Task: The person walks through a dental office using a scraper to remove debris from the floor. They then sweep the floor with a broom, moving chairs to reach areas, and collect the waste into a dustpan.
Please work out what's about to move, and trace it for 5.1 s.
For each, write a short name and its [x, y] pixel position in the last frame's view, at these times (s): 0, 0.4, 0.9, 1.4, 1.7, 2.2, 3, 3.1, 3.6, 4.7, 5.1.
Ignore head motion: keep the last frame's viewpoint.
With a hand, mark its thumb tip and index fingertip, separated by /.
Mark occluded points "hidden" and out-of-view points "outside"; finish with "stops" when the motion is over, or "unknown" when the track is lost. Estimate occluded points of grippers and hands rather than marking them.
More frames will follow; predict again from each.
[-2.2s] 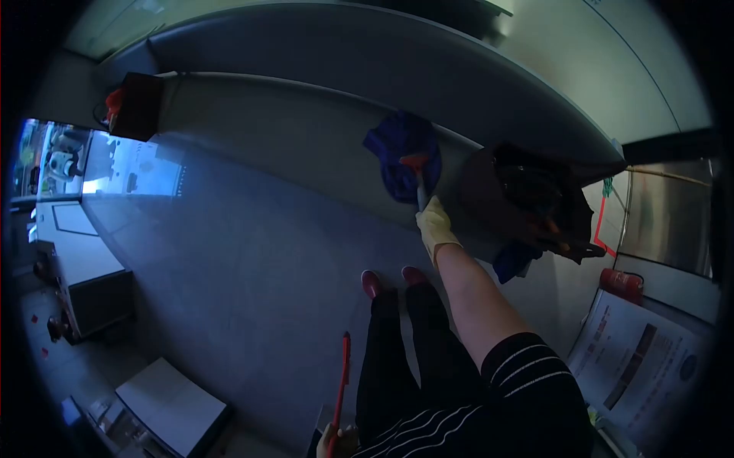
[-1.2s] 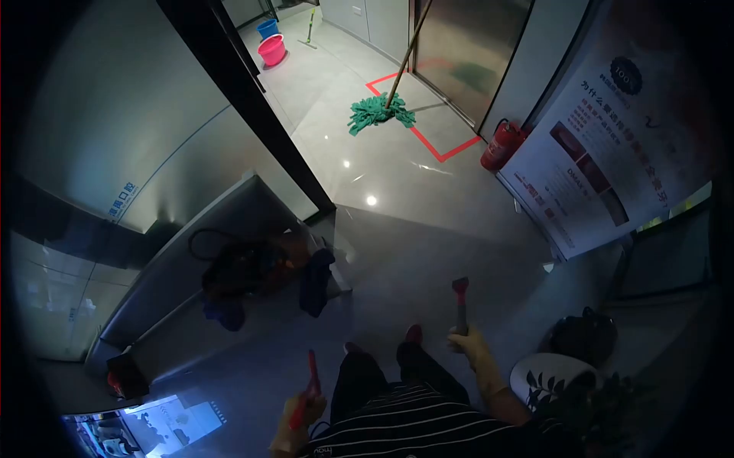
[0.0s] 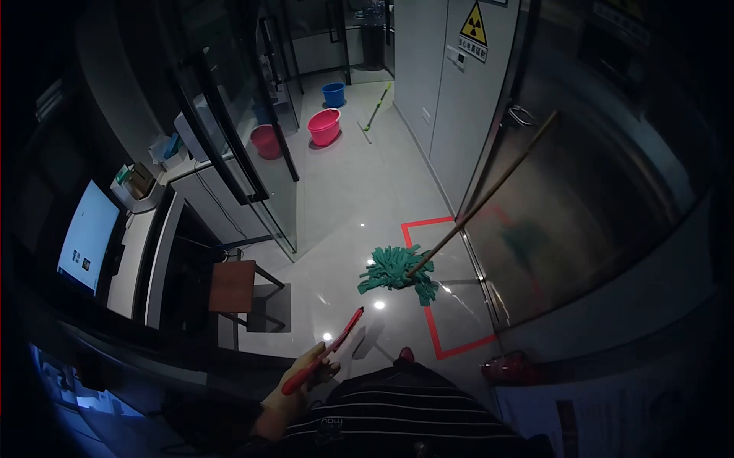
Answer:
red scraper with grey handle: hidden [421, 216] [412, 172] [406, 145] [361, 103] [308, 93] [249, 88] [249, 89] [256, 93] [202, 96] [182, 109]
red broom: [327, 353] [314, 259] [304, 184] [305, 121] [298, 102] [280, 86] [232, 94] [228, 104] [213, 107] [178, 115] [166, 117]
left hand: [320, 345]/[329, 352] [305, 256]/[314, 261] [301, 177]/[312, 182] [299, 120]/[309, 118] [295, 103]/[303, 97] [278, 84]/[287, 85] [232, 92]/[234, 95] [230, 101]/[230, 105] [218, 106]/[219, 104] [175, 116]/[180, 115] [165, 117]/[167, 117]
right hand: [471, 399]/[472, 396] [423, 228]/[425, 233] [426, 238]/[425, 240] [406, 152]/[407, 154] [361, 106]/[364, 108] [359, 115]/[358, 116] [252, 88]/[254, 90] [251, 89]/[253, 91] [257, 93]/[260, 94] [202, 95]/[206, 95] [182, 108]/[184, 108]

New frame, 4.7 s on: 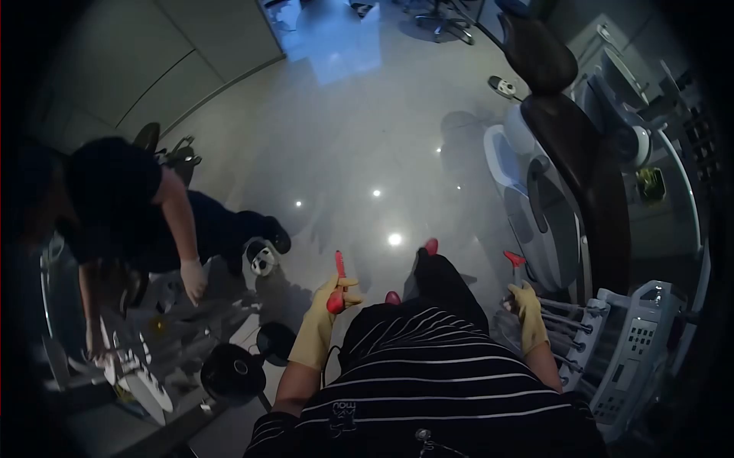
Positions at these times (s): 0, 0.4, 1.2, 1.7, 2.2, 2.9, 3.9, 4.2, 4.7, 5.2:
red scraper with grey handle: [515, 270] [466, 139] [462, 83] [445, 30] [431, 8] [426, 26] [425, 29] [435, 29] [418, 31] [399, 26]
red broom: [339, 286] [331, 182] [321, 85] [340, 24] outside [372, 13] [378, 23] stops
left hand: [334, 272]/[354, 283] [326, 181]/[338, 184] [317, 82]/[323, 87] [334, 24]/[341, 28] outside [377, 13]/[378, 16] [389, 22]/[392, 25] stops
right hand: [510, 287]/[519, 282] [465, 148]/[475, 148] [459, 85]/[465, 92] [442, 31]/[445, 37] [429, 6]/[433, 13] [425, 25]/[429, 29] [424, 30]/[428, 31] [433, 30]/[436, 33] [417, 32]/[421, 34] [400, 26]/[403, 27]

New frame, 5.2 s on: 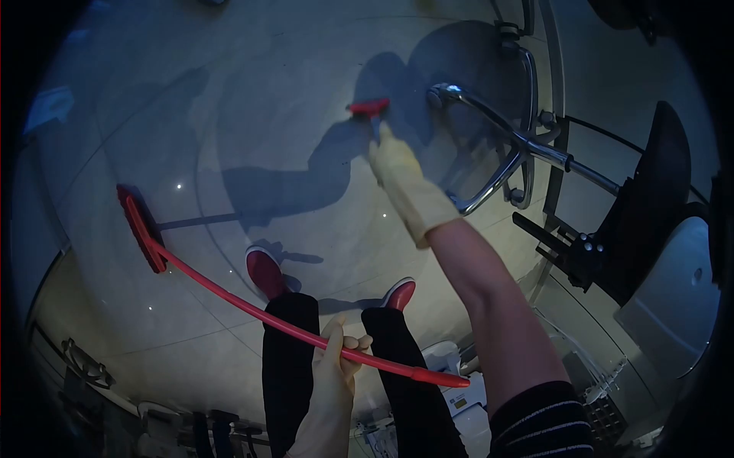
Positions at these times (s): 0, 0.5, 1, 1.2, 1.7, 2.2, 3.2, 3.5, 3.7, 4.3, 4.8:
red scraper with grey handle: [373, 118] [373, 53] [350, 101] [350, 215] [339, 255] [360, 257] [236, 217] [227, 226] [260, 248] [166, 198] [119, 171]
red broom: [270, 319] [254, 314] [253, 315] [248, 316] [246, 327] [239, 342] [211, 361] [196, 355] [181, 352] [164, 337] [145, 313]
left hand: [336, 328]/[343, 320] [323, 326]/[335, 316] [318, 328]/[331, 316] [315, 331]/[325, 320] [310, 344]/[319, 333] [297, 362]/[308, 350] [267, 380]/[280, 366] [251, 376]/[260, 364] [233, 375]/[241, 361] [198, 358]/[207, 345] [165, 334]/[175, 322]
right hand: [374, 142]/[386, 125] [371, 73]/[380, 74] [353, 119]/[363, 114] [346, 238]/[358, 215] [343, 278]/[347, 253] [364, 277]/[367, 257] [257, 243]/[253, 219] [249, 253]/[245, 227] [268, 264]/[266, 237] [201, 240]/[201, 214] [146, 195]/[143, 181]

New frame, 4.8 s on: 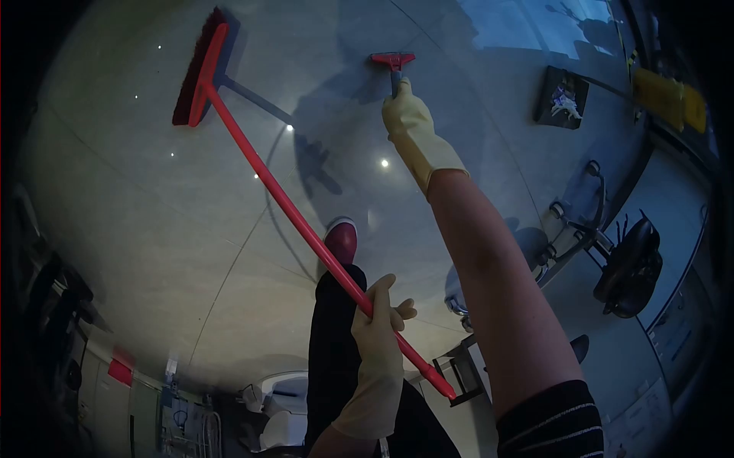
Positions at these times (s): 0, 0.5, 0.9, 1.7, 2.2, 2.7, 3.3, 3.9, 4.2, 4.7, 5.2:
red scraper with grey handle: [395, 71] [374, 92] [393, 37] [485, 212] [506, 124] [551, 161] [506, 220] [474, 262] [503, 251] [432, 255] [448, 278]
red broom: [292, 214] [296, 200] [310, 212] [444, 257] [454, 254] [452, 259] [467, 263] [472, 290] [470, 298] [432, 305] [421, 309]
left hand: [382, 289]/[392, 283] [391, 265]/[399, 260] [399, 270]/[406, 262] [477, 273]/[475, 267] [481, 274]/[479, 270] [474, 276]/[472, 271] [483, 277]/[480, 273] [478, 296]/[474, 292] [474, 304]/[466, 298] [435, 325]/[429, 320] [429, 340]/[426, 333]
right hand: [393, 126]/[393, 109] [388, 134]/[390, 125] [397, 79]/[405, 65] [482, 228]/[484, 225] [503, 140]/[497, 137] [543, 173]/[538, 172] [500, 236]/[500, 235] [472, 273]/[475, 268] [496, 262]/[496, 260] [419, 279]/[427, 266] [440, 292]/[444, 284]

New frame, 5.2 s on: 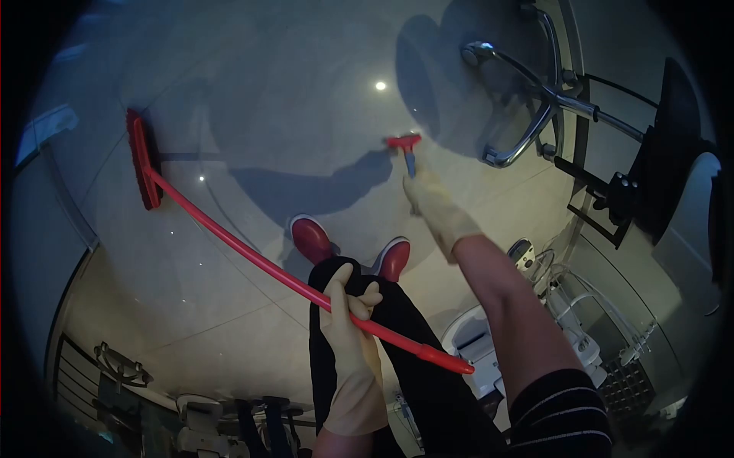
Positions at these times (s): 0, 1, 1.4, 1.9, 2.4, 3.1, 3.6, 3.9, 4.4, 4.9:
red scraper with grey handle: [408, 152] [479, 223] [426, 297] [442, 319] [444, 391] [546, 399] [644, 412] hidden hidden hidden
red broom: [273, 270] [372, 324] [432, 379] [430, 386] [455, 456] [494, 451] [595, 377] [647, 401] hidden [650, 429]
dark rolling chair with white back shell: [651, 160] [651, 160] [651, 160] [651, 160] [651, 160] [651, 160] [651, 160] [651, 160] [651, 160] [671, 154]
left hand: [336, 285]/[350, 271] [392, 322]/[395, 311] [446, 373]/[441, 359] [436, 376]/[429, 366] [455, 446]/[449, 436] [495, 443]/[501, 443] [598, 371]/[595, 375] [632, 369]/[625, 372] [681, 376]/[669, 371] unknown
right hand: [410, 176]/[419, 159] [470, 233]/[467, 231] [421, 309]/[425, 302] [442, 328]/[436, 326] [443, 400]/[434, 399] [540, 416]/[532, 410] [634, 428]/[639, 417] unknown

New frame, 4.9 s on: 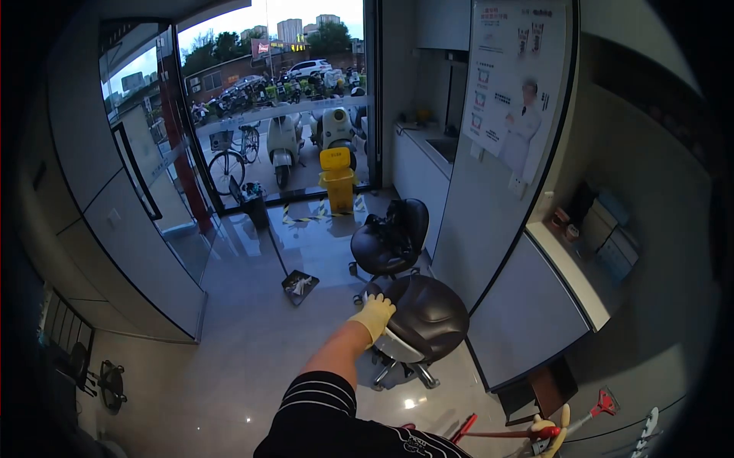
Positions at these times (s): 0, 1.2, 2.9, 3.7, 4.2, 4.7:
red scraper with grey handle: [592, 414] [539, 421] [428, 361] [446, 387] [413, 407] [418, 392]
red broom: [499, 435] [445, 434] [394, 404] [377, 389] [376, 406] [379, 401]
dark rolling chair with white back shell: [417, 323] [307, 370] [237, 433] stops
left hand: [380, 334]/[392, 310] [257, 410]/[258, 382] [400, 428]/[389, 416] [390, 404]/[395, 400] [410, 425]/[411, 426] [415, 417]/[413, 416]
right hand: [573, 374]/[575, 347] [518, 433]/[521, 405] [428, 398]/[408, 385] [445, 392]/[449, 394] [409, 417]/[414, 413] [414, 395]/[421, 391]

